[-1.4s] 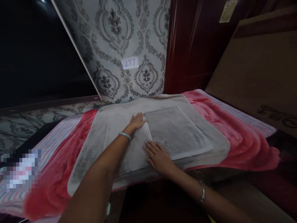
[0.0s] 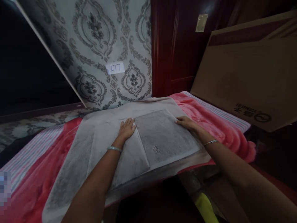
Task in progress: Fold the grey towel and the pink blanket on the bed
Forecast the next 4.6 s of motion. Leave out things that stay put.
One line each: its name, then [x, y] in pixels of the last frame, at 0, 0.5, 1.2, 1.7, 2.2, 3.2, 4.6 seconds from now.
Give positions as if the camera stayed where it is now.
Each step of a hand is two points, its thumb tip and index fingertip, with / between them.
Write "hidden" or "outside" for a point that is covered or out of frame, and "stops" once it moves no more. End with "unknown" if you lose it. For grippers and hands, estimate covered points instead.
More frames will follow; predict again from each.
small grey towel: [143, 145] [134, 150] [130, 149] [128, 148] stops
left hand: [135, 126]/[134, 120] [120, 120]/[122, 121] [116, 136]/[117, 131] [114, 144]/[114, 137] [111, 148]/[108, 139] [110, 132]/[108, 127] [109, 160]/[110, 150]
right hand: [175, 123]/[172, 121] [143, 117]/[140, 107] [143, 131]/[140, 125] [142, 135]/[142, 127] [141, 135]/[140, 127] [127, 120]/[127, 121] [119, 154]/[115, 143]

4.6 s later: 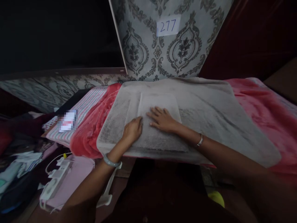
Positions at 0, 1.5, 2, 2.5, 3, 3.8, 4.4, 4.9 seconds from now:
left hand: [139, 124]/[141, 116] [155, 103]/[154, 97] [154, 131]/[155, 117] [154, 139]/[156, 125] [150, 149]/[154, 134] [145, 149]/[148, 135] [143, 149]/[148, 136] [144, 145]/[147, 134]
right hand: [149, 122]/[146, 113] [154, 140]/[148, 126] [154, 125]/[148, 116] [157, 100]/[156, 95] [143, 114]/[138, 108] [133, 126]/[127, 121] [131, 102]/[129, 98] [151, 113]/[147, 105]

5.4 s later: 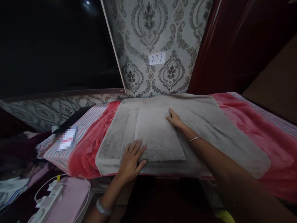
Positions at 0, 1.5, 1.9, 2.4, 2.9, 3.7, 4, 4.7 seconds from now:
small grey towel: [154, 133] [149, 132] [155, 84] [156, 131] stops
left hand: [143, 158]/[146, 146] [139, 110]/[139, 107] [134, 73]/[131, 66] [139, 152]/[141, 147] [139, 149]/[145, 145] [139, 156]/[145, 150] [137, 155]/[145, 148] [140, 150]/[145, 142]
right hand: [165, 116]/[167, 108] [160, 104]/[159, 102] [181, 69]/[182, 64] [195, 161]/[184, 153] [177, 158]/[171, 149] [181, 159]/[172, 151] [181, 158]/[170, 147] [176, 155]/[168, 143]

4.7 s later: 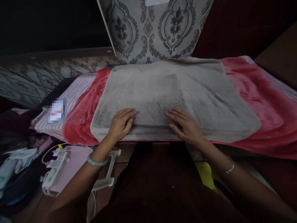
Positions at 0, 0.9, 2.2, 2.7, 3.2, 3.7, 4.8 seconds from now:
left hand: [133, 119]/[138, 111] [156, 131]/[162, 122] [162, 90]/[166, 86] [162, 90]/[165, 86] [171, 82]/[174, 82] [171, 87]/[173, 85] [151, 90]/[155, 87]
right hand: [169, 122]/[163, 112] [154, 115]/[145, 108] [152, 107]/[147, 98] [152, 117]/[145, 107] [162, 100]/[157, 94] [163, 125]/[154, 113] [146, 138]/[135, 127]

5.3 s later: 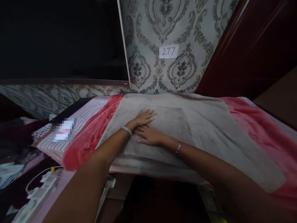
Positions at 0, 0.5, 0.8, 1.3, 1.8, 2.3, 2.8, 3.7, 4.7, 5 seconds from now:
left hand: [153, 118]/[156, 114] [153, 119]/[156, 114] [156, 110]/[159, 110] [164, 111]/[166, 112] [166, 114]/[167, 112] [178, 123]/[183, 121] [179, 124]/[183, 120] [148, 112]/[151, 111] [171, 120]/[173, 114] [171, 121]/[173, 114]
right hand: [136, 142]/[131, 131] [135, 178]/[124, 163] [152, 137]/[146, 129] [155, 129]/[152, 119] [163, 176]/[150, 156] [166, 145]/[160, 134] [168, 180]/[156, 157] [144, 133]/[140, 125] [165, 148]/[160, 135] [167, 165]/[159, 148]

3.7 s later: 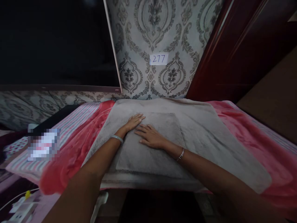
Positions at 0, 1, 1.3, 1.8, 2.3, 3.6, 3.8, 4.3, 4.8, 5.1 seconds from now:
left hand: [141, 120]/[145, 117] [165, 127]/[167, 121] [165, 128]/[167, 121] [167, 134]/[168, 126] [162, 159]/[163, 144] [134, 113]/[133, 116] [134, 113]/[133, 116] stops
right hand: [138, 142]/[134, 133] [160, 159]/[155, 144] [163, 178]/[154, 159] [178, 171]/[168, 154] [166, 136]/[164, 126] unknown

